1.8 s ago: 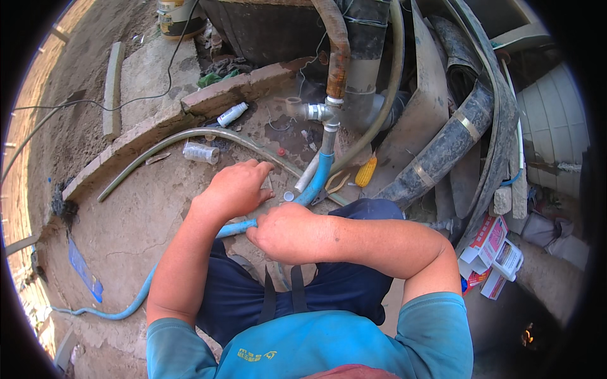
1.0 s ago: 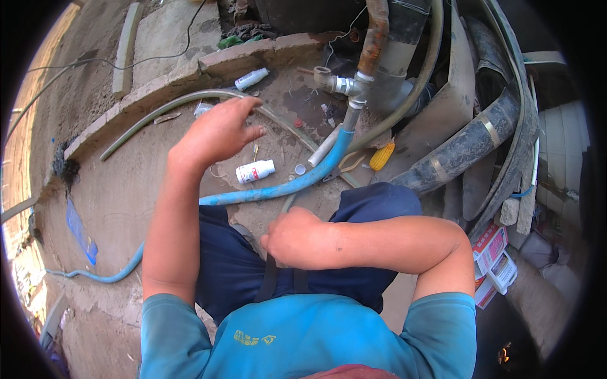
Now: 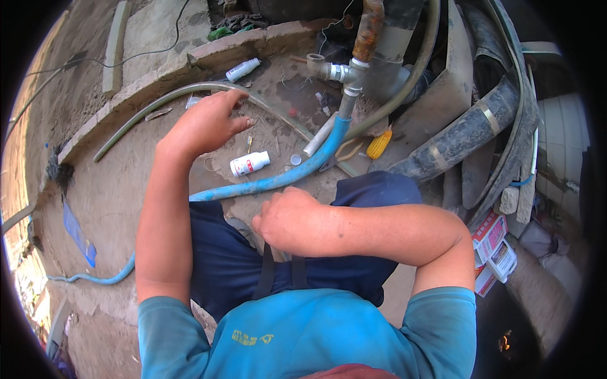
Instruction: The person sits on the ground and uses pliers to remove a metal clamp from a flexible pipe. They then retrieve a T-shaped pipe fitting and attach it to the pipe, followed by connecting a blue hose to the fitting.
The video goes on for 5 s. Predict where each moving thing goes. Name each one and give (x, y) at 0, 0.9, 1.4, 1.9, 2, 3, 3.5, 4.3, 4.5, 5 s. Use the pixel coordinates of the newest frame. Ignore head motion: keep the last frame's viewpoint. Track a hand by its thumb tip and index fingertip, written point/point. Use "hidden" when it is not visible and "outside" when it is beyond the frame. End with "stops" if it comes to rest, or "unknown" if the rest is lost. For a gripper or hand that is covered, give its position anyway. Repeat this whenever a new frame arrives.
left hand: (247, 121)/(243, 97) (257, 129)/(254, 105) (257, 131)/(256, 105) (259, 132)/(257, 108) (258, 133)/(257, 107) (259, 134)/(259, 107) (258, 135)/(259, 108) (261, 136)/(261, 111) stops
right hand: (284, 234)/(274, 225) (280, 227)/(272, 218) (279, 225)/(272, 217) (279, 224)/(273, 217) (279, 224)/(273, 216) (276, 223)/(268, 215) (273, 220)/(269, 215) (276, 213)/(270, 205) (275, 216)/(270, 204) (276, 210)/(268, 202)

